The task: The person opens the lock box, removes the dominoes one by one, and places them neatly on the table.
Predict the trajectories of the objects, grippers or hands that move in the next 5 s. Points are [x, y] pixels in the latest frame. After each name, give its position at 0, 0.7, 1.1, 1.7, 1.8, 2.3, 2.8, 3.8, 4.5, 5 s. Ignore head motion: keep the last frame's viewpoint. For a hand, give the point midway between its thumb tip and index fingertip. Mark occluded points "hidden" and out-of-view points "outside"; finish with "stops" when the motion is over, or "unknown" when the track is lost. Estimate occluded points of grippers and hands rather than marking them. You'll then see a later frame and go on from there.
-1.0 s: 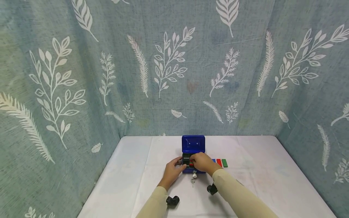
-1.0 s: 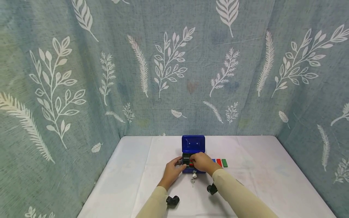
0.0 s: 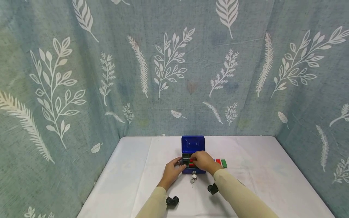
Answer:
red domino: [191, 161] [193, 156] [196, 156] [198, 157] [199, 158] [201, 158] [202, 158] [209, 159] [214, 159] [218, 160]
right hand: [185, 161] [187, 155] [189, 153] [192, 154] [192, 154] [195, 154] [196, 155] [203, 155] [208, 156] [213, 157]

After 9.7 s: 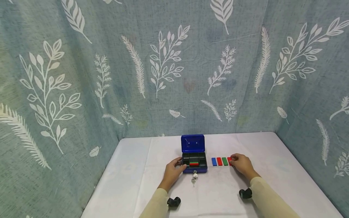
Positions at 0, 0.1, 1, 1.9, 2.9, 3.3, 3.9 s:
right hand: [224, 160] [224, 160] [222, 156] [206, 156] [192, 158] [188, 161] [185, 162]

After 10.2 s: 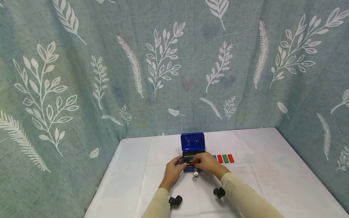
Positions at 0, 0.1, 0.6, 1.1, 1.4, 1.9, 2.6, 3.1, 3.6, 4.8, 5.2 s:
red domino: [194, 163] [193, 163] [195, 158] [199, 156] [202, 156] [209, 156] [219, 156] [224, 157] [228, 158] [236, 156] [236, 157]
right hand: [187, 163] [187, 162] [189, 155] [193, 153] [196, 152] [202, 153] [213, 153] [218, 153] [223, 155] [230, 154] [232, 155]

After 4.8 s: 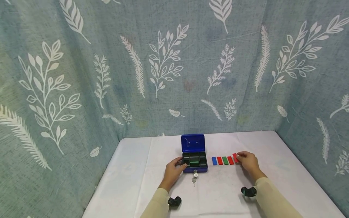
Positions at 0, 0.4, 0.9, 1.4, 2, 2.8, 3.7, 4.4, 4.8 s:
right hand: [230, 156] [232, 157] [232, 158] [230, 158] [231, 158] [221, 156] [195, 155] [186, 160] [184, 162]

